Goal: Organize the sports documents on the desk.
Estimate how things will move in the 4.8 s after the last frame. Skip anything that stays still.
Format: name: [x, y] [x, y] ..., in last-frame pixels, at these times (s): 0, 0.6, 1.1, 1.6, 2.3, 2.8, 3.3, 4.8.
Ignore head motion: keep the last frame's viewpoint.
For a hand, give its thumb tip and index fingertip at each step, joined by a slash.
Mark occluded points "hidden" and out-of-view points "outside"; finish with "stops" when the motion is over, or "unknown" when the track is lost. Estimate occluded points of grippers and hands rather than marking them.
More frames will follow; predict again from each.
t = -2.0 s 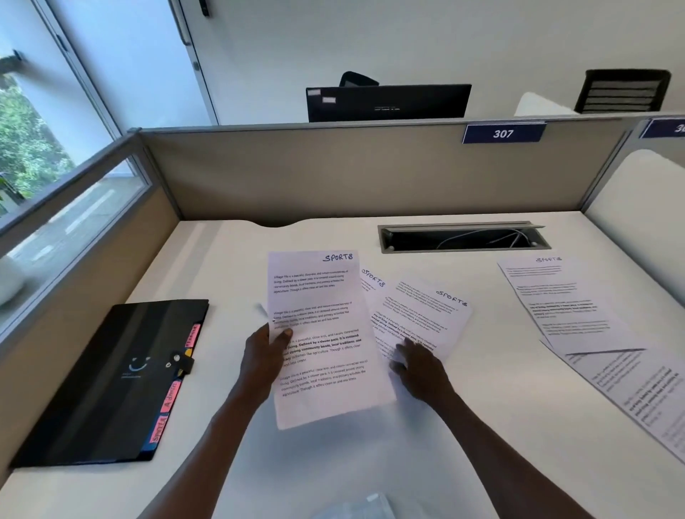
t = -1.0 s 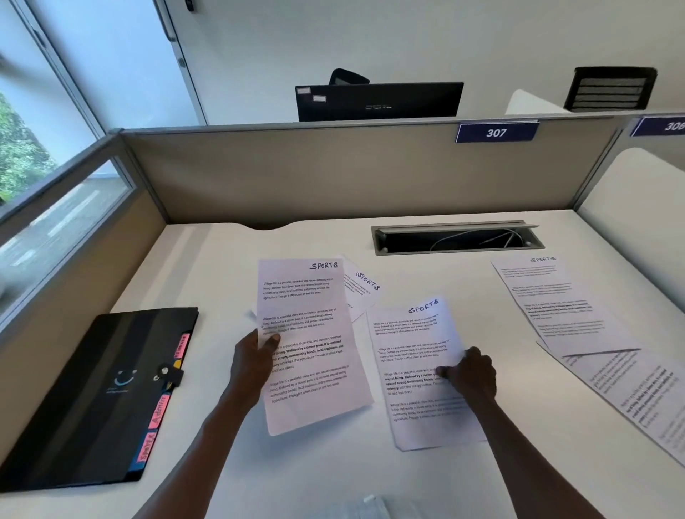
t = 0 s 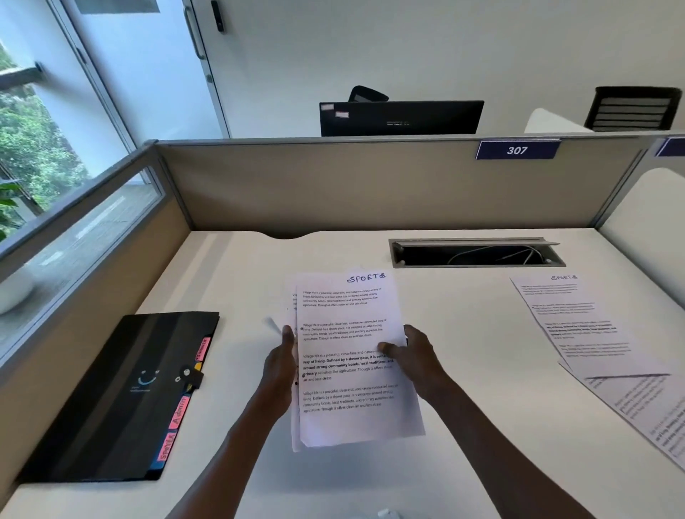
stack of SPORTS papers: [345, 362] [292, 341] [283, 332] [302, 340] [292, 345] [276, 338] [339, 352] [337, 314]
printed SPORTS sheet: [276, 324] [355, 306] [368, 391] [390, 403] [393, 395] [381, 342] [346, 350] hidden
left hand: [292, 326]/[318, 342] [258, 331]/[263, 326] [248, 330]/[252, 321] [267, 332]/[271, 327] [258, 340]/[262, 335] [245, 334]/[251, 328] [294, 321]/[311, 342] [310, 323]/[297, 319]
right hand: [377, 347]/[385, 337] [355, 338]/[352, 333] [366, 346]/[379, 337] [380, 374]/[413, 349] [406, 372]/[425, 362] [402, 316]/[405, 320] [370, 323]/[381, 317] [365, 325]/[368, 312]

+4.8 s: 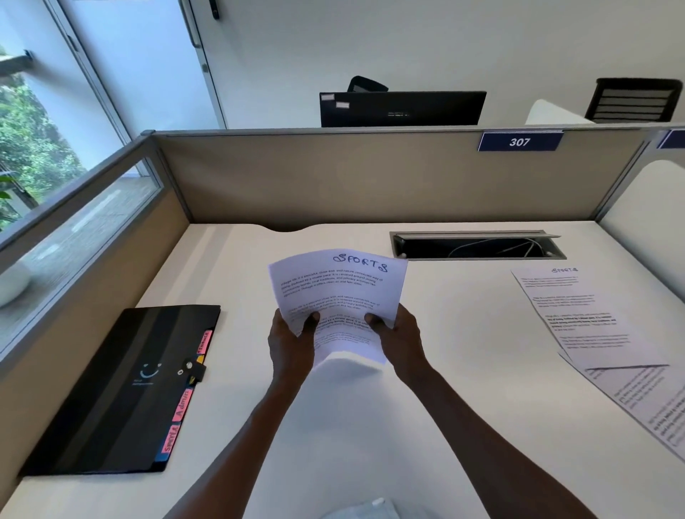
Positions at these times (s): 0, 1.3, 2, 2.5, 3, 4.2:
stack of SPORTS papers: [340, 306] [393, 341] [420, 337] [408, 337] [402, 340] [401, 342]
printed SPORTS sheet: [581, 315] [581, 315] [488, 305] [450, 308] [456, 313] [456, 313]
printed SPORTS sheet: [644, 399] [644, 399] [564, 389] [502, 402] [488, 404] [487, 290]
left hand: [313, 315]/[301, 312] [362, 334]/[365, 326] [391, 330]/[396, 323] [382, 333]/[383, 325] [374, 335]/[378, 327] [373, 332]/[375, 327]
right hand: [369, 317]/[372, 305] [507, 349]/[515, 345] [496, 340]/[508, 333] [459, 385]/[463, 351] [490, 372]/[525, 357] [550, 247]/[547, 250]

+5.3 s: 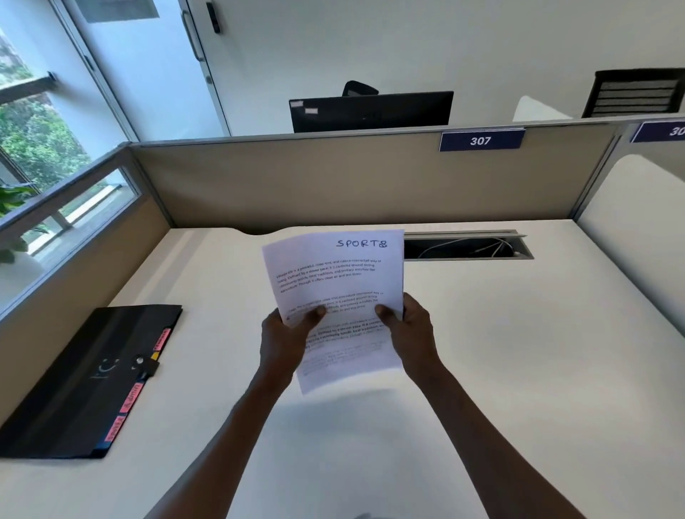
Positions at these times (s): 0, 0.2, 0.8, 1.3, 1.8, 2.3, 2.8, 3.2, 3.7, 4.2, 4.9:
stack of SPORTS papers: [340, 306] [340, 303] [329, 333] [293, 338] [294, 341] [294, 346] [262, 341] [275, 333] [337, 336] [318, 295] [308, 322]
printed SPORTS sheet: [387, 313] [387, 313] [387, 313] [368, 321] [378, 366] [385, 372] [386, 306] [348, 312] [340, 333] hidden hidden
left hand: [323, 310]/[316, 305] [327, 313]/[311, 308] [306, 338]/[302, 340] [272, 337]/[267, 336] [274, 339]/[269, 338] [273, 345]/[267, 343] [240, 339]/[231, 340] [292, 329]/[287, 332] [290, 300]/[311, 310] [301, 305]/[293, 299] [295, 331]/[283, 329]
right hand: [377, 307]/[378, 302] [373, 308]/[374, 298] [388, 365]/[364, 349] [374, 363]/[383, 362] [393, 376]/[402, 368] [396, 379]/[424, 364] [419, 318]/[424, 325] [381, 310]/[382, 310] [367, 331]/[375, 326] [353, 306]/[356, 293] [337, 335]/[340, 323]

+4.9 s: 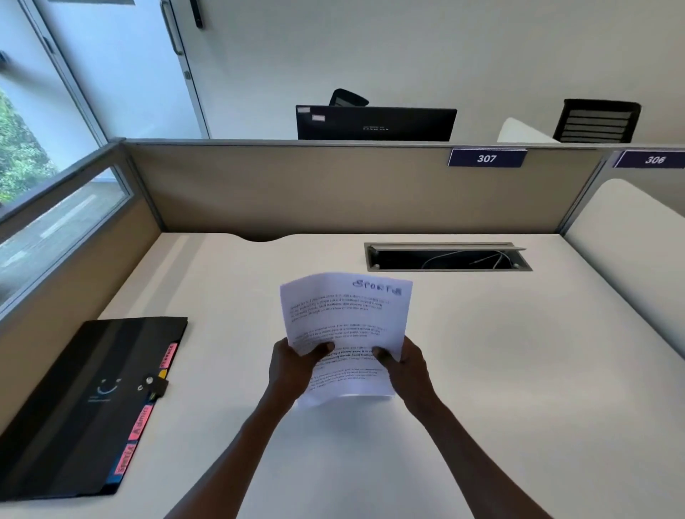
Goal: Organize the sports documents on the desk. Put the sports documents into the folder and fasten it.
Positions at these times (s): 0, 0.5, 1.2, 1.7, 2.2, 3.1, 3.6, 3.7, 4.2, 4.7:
stack of SPORTS papers: [346, 336] [324, 334] [320, 357] [392, 374] [426, 357] [380, 340] [320, 369] [310, 379] [292, 385] [285, 384]
black expanding folder: [88, 402] [88, 402] [82, 402] [241, 397] [281, 393] [268, 371] [250, 367] [248, 368] [236, 370] [232, 370]
left hand: [334, 346]/[320, 344] [231, 331]/[220, 337] [163, 381]/[172, 380] [293, 366]/[302, 370] [346, 396]/[307, 360] [248, 323]/[248, 342] [204, 348]/[212, 326] [202, 348]/[211, 327] [263, 337]/[213, 344] [200, 361]/[203, 317]
right hand: [375, 349]/[377, 336] [347, 342]/[353, 333] [343, 367]/[347, 357] [418, 376]/[423, 374] [458, 366]/[463, 366] [411, 340]/[425, 293] [297, 344]/[319, 360] [285, 350]/[309, 366] [270, 353]/[284, 368] [265, 349]/[279, 362]

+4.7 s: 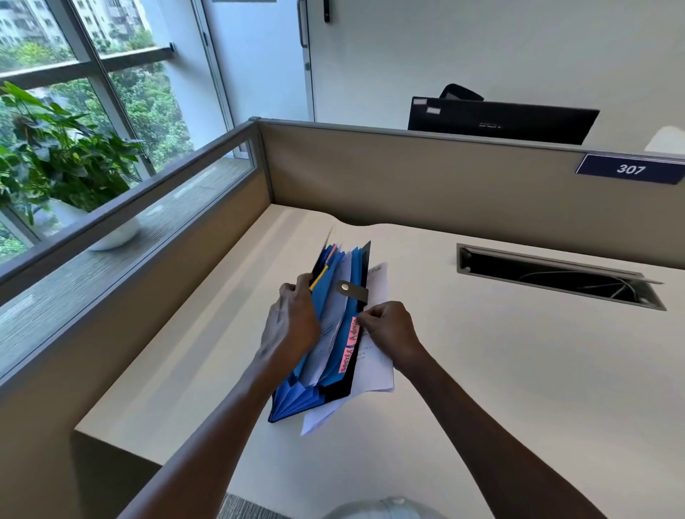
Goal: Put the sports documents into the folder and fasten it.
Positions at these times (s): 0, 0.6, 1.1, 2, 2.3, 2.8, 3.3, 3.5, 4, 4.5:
stack of SPORTS papers: [370, 354] [354, 352] [345, 353] [353, 358] [362, 366] [415, 317] [437, 229] [385, 269] [352, 303] [339, 326]
left hand: [305, 313]/[312, 276] [335, 317]/[311, 318] [328, 298]/[309, 329] [305, 313]/[301, 319] [305, 309]/[304, 319] [310, 302]/[313, 317] [317, 302]/[318, 320] [316, 301]/[316, 317] [309, 299]/[310, 320] [312, 297]/[312, 316]
right hand: [359, 318]/[368, 334] [344, 312]/[343, 325] [342, 322]/[339, 323] [348, 325]/[346, 327] [352, 322]/[376, 339] [449, 321]/[430, 309] [470, 253]/[455, 229] [417, 279]/[402, 258] [373, 294]/[368, 282] [333, 307]/[338, 304]

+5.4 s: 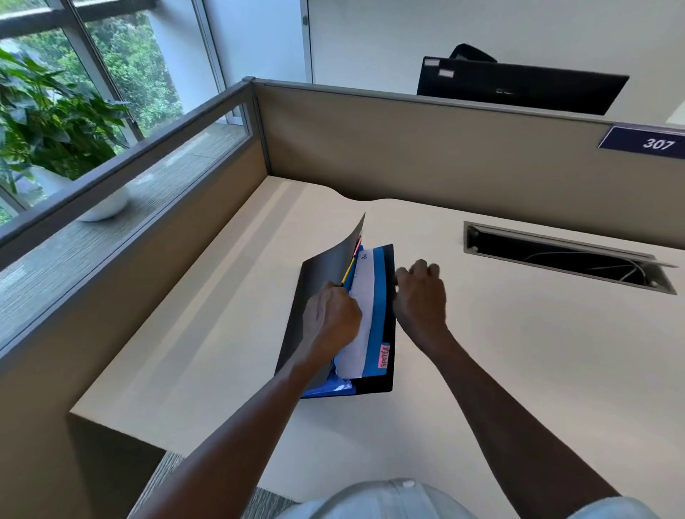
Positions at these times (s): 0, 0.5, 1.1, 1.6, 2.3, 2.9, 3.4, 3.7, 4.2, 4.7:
black expanding folder: [338, 319] [337, 328] [346, 338] [355, 339] [355, 338] [354, 339] [354, 340] [355, 340] [353, 339] [339, 336]
left hand: [343, 292]/[342, 305] [360, 313]/[359, 317] [411, 350]/[400, 362] [368, 369]/[358, 322] [371, 373]/[360, 324] [370, 372]/[359, 324] [371, 372]/[360, 325] [356, 359]/[348, 329] [301, 321]/[294, 316] [292, 321]/[291, 309]
right hand: [404, 292]/[402, 287] [415, 334]/[406, 332] [420, 344]/[411, 344] [431, 337]/[430, 338] [400, 334]/[406, 343] [397, 334]/[396, 338] [400, 335]/[395, 342] [403, 337]/[400, 334] [411, 333]/[419, 342] [375, 334]/[393, 345]

